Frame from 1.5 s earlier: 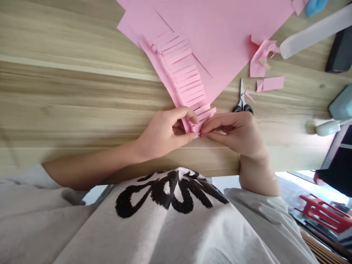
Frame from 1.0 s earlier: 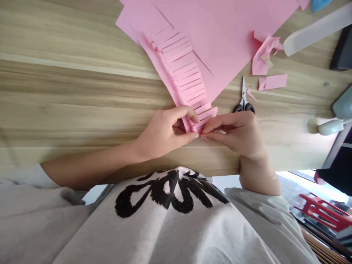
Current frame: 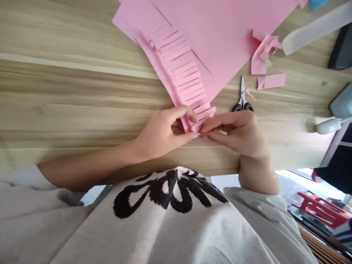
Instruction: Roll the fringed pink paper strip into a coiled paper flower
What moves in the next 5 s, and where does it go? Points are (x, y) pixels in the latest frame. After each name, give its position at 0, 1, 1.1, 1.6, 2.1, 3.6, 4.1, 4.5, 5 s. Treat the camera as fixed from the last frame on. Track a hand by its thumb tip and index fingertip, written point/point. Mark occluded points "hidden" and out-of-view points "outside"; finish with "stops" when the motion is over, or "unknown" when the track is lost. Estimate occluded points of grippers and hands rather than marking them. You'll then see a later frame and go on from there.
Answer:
right hand: (203, 134)/(202, 135) (200, 136)/(201, 139) (201, 136)/(201, 139) (203, 137)/(201, 139) (200, 137)/(200, 141) (198, 136)/(199, 140) (199, 136)/(203, 141) (196, 138)/(200, 139) (196, 137)/(200, 140)

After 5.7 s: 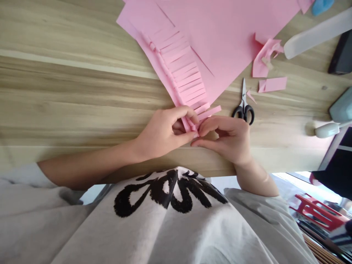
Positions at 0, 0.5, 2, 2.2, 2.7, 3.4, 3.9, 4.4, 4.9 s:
fringed pink paper strip: (180, 79) (179, 78) (208, 133) (210, 134) (215, 136) (217, 147) (214, 146) stops
left hand: (198, 138)/(196, 128) (201, 130)/(200, 126) (196, 128)/(199, 112) (196, 125)/(200, 121) (193, 126)/(201, 126) (193, 131)/(201, 132) (192, 132)/(207, 125) (195, 132)/(210, 123) (193, 130)/(199, 129)
right hand: (191, 144)/(202, 141) (199, 137)/(197, 138) (222, 175)/(227, 181) (224, 176)/(230, 182) unknown

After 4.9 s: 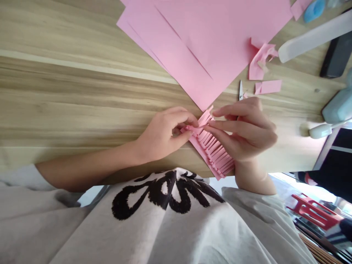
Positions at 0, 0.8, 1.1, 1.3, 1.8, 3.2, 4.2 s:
left hand: (192, 131)/(198, 129) (194, 133)/(199, 129) (191, 132)/(202, 129) (192, 132)/(201, 129) (194, 133)/(202, 128) (193, 133)/(204, 124) (196, 133)/(204, 121)
right hand: (205, 131)/(207, 127) (208, 122)/(208, 117) (208, 124)/(204, 121) (208, 126)/(202, 125) (199, 133)/(198, 128) (209, 118)/(208, 115) (207, 123)/(203, 117)

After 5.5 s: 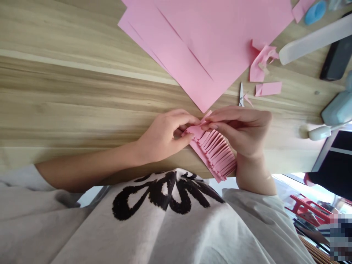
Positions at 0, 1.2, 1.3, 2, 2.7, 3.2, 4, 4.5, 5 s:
right hand: (208, 126)/(210, 118) (209, 125)/(210, 119) (209, 124)/(210, 119) (210, 123)/(209, 119) (211, 122)/(211, 117) (210, 123)/(210, 118) (207, 128)/(211, 127) (208, 125)/(209, 123) (206, 131)/(212, 132)

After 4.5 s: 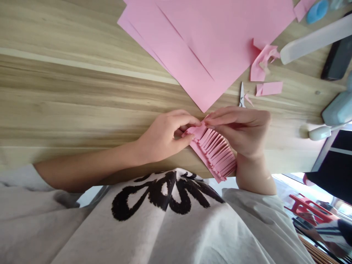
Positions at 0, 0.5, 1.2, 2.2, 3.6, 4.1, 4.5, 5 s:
right hand: (208, 125)/(209, 123) (206, 131)/(212, 133) (201, 138)/(210, 137) (200, 136)/(211, 137) (204, 129)/(203, 128) (206, 126)/(202, 122) (206, 125)/(208, 121) (207, 127)/(213, 125)

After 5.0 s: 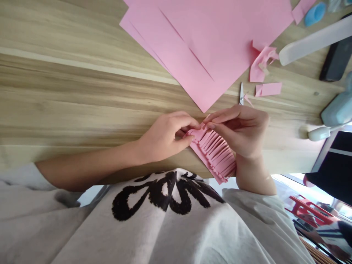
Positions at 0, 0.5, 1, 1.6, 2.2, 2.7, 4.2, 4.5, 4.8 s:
right hand: (207, 127)/(213, 125) (211, 122)/(217, 121) (210, 123)/(219, 119) (207, 126)/(214, 120) (210, 121)/(211, 116) (216, 116)/(213, 111) (210, 122)/(214, 116) (209, 122)/(210, 115) (210, 121)/(213, 115)

